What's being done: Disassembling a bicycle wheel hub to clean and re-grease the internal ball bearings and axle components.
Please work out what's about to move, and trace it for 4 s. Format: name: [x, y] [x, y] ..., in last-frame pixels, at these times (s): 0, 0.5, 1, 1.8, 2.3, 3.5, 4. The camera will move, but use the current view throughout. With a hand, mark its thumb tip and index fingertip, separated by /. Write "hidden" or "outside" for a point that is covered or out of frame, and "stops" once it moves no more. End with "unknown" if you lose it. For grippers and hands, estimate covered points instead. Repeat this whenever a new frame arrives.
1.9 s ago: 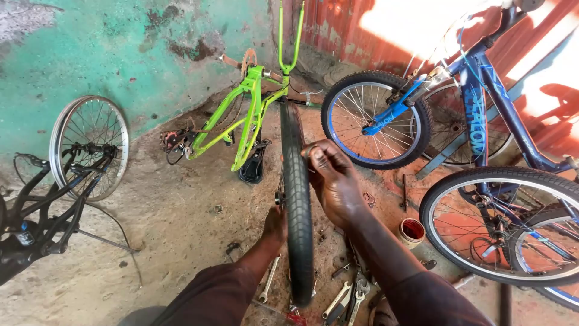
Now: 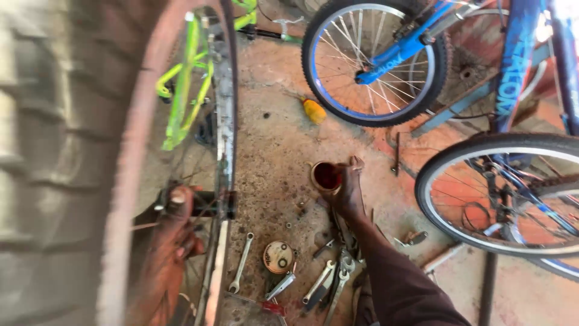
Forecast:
bicycle wheel with black hub and tire: hidden hidden [187, 231] [181, 218] [198, 219] [165, 214] [150, 227]
small tub of red grease: [327, 177] [277, 203] [277, 247] stops
right hand: [319, 187]/[336, 176] [285, 223]/[290, 199] [279, 219]/[284, 206] [293, 204]/[295, 193] [281, 276]/[279, 226] [236, 303]/[247, 258] outside/[211, 289]

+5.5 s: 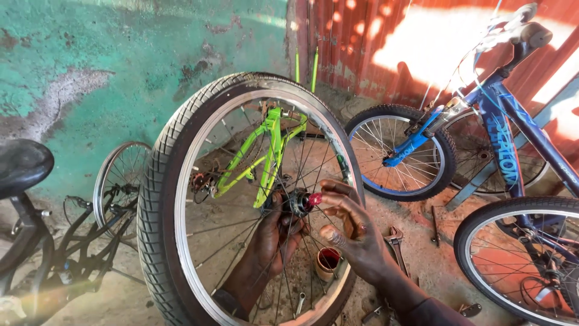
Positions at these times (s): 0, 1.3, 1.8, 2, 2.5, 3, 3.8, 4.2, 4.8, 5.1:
bicycle wheel with black hub and tire: [271, 204] [284, 202] [351, 212] [357, 233] [325, 207] [313, 196] [273, 199] [274, 207] [269, 214] [266, 213]
left hand: [277, 198]/[293, 197] [285, 199]/[289, 213] [323, 222]/[317, 208] [342, 241]/[333, 222] [334, 231]/[326, 209] [319, 221]/[298, 193] [272, 191]/[287, 186] [264, 192]/[288, 183] [259, 190]/[288, 199] [254, 190]/[281, 193]
right hand: [319, 229]/[317, 202] [319, 229]/[331, 183] [510, 162]/[518, 153] [571, 153]/[574, 144] [364, 212]/[357, 193] [513, 168]/[512, 166] [303, 219]/[334, 180] [300, 228]/[339, 177] [306, 240]/[317, 197] [303, 251]/[304, 202]

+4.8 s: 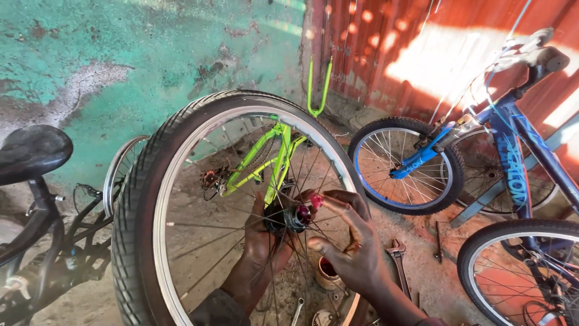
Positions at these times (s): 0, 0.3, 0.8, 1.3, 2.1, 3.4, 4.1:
bicycle wheel with black hub and tire: [267, 217] [264, 216] [265, 214] [265, 216] [264, 218] [343, 223] [306, 227]
left hand: [258, 193]/[286, 203] [253, 193]/[280, 196] [251, 192]/[274, 201] [252, 194]/[280, 204] [259, 196]/[283, 208] [339, 261]/[342, 226] [316, 245]/[312, 214]
right hand: [303, 245]/[315, 202] [299, 256]/[302, 207] [301, 255]/[300, 216] [306, 246]/[318, 235] [331, 224]/[325, 223] [457, 175]/[470, 164] [360, 222]/[354, 204]

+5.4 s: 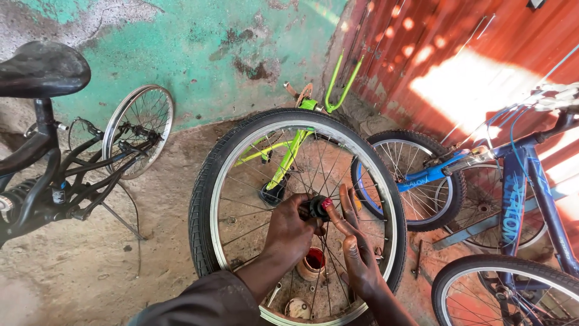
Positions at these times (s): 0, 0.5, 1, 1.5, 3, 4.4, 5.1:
bicycle wheel with black hub and tire: [306, 212] [306, 211] [304, 213] [301, 215] [307, 210] [311, 210] [314, 192]
left hand: [318, 223]/[322, 202] [316, 220]/[320, 201] [303, 219]/[310, 204] [306, 216]/[308, 205] [313, 214]/[317, 200] [319, 223]/[321, 203] [324, 222]/[328, 195]
right hand: [346, 240]/[323, 206] [324, 239]/[324, 204] [317, 241]/[330, 204] [316, 239]/[328, 213] [350, 222]/[342, 206] [350, 230]/[341, 212] [363, 218]/[342, 207]

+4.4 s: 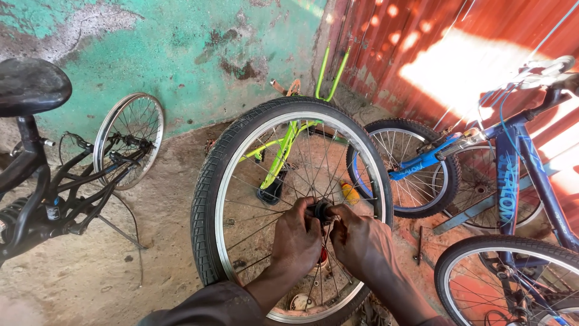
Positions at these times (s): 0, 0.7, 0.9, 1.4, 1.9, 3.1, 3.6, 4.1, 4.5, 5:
bicycle wheel with black hub and tire: [303, 210] [304, 192] [304, 189] [314, 191] [305, 193] [301, 202] [300, 208] [301, 207] [302, 209] [328, 230]
left hand: [312, 222]/[313, 203] [316, 222]/[318, 194] [323, 219]/[319, 194] [330, 219]/[328, 195] [323, 217]/[318, 193] [315, 219]/[307, 193] [313, 224]/[308, 199] [314, 224]/[314, 200] [314, 228]/[313, 202] [307, 224]/[312, 200]
right hand: [344, 227]/[334, 210] [353, 214]/[332, 205] [374, 216]/[335, 200] [396, 216]/[342, 203] [421, 211]/[368, 188] [339, 227]/[333, 199] [338, 233]/[326, 211] [343, 230]/[327, 213] [349, 229]/[357, 192] [329, 249]/[354, 201]

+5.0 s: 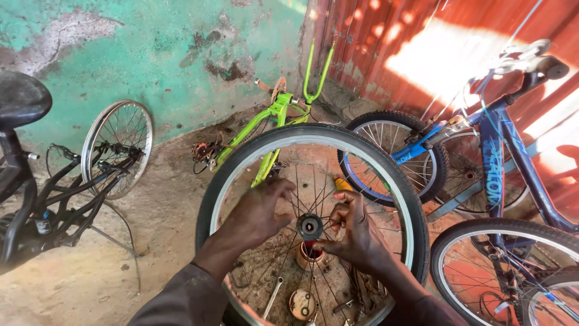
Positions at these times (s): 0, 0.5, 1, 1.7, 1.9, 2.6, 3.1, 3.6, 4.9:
bicycle wheel with black hub and tire: [310, 226] [317, 213] [235, 195] [235, 202] [234, 204] [225, 208] [227, 210] [225, 211] [282, 200]
small ball bearing ring: hidden hidden hidden hidden hidden hidden hidden [302, 294] [297, 211]
left hand: [289, 222]/[293, 198] [307, 239]/[296, 218] [252, 223]/[256, 204] [255, 235]/[254, 214] [255, 235]/[254, 215] [251, 232]/[250, 216] [255, 230]/[253, 216] [256, 235]/[252, 216] [284, 219]/[276, 206]
right hand: [313, 245]/[335, 196] [333, 224]/[354, 190] [319, 274]/[320, 253] [302, 262]/[303, 240] [303, 259]/[303, 238] [297, 302]/[296, 291] [293, 323]/[295, 303] [302, 296]/[306, 294] [304, 235]/[303, 212]

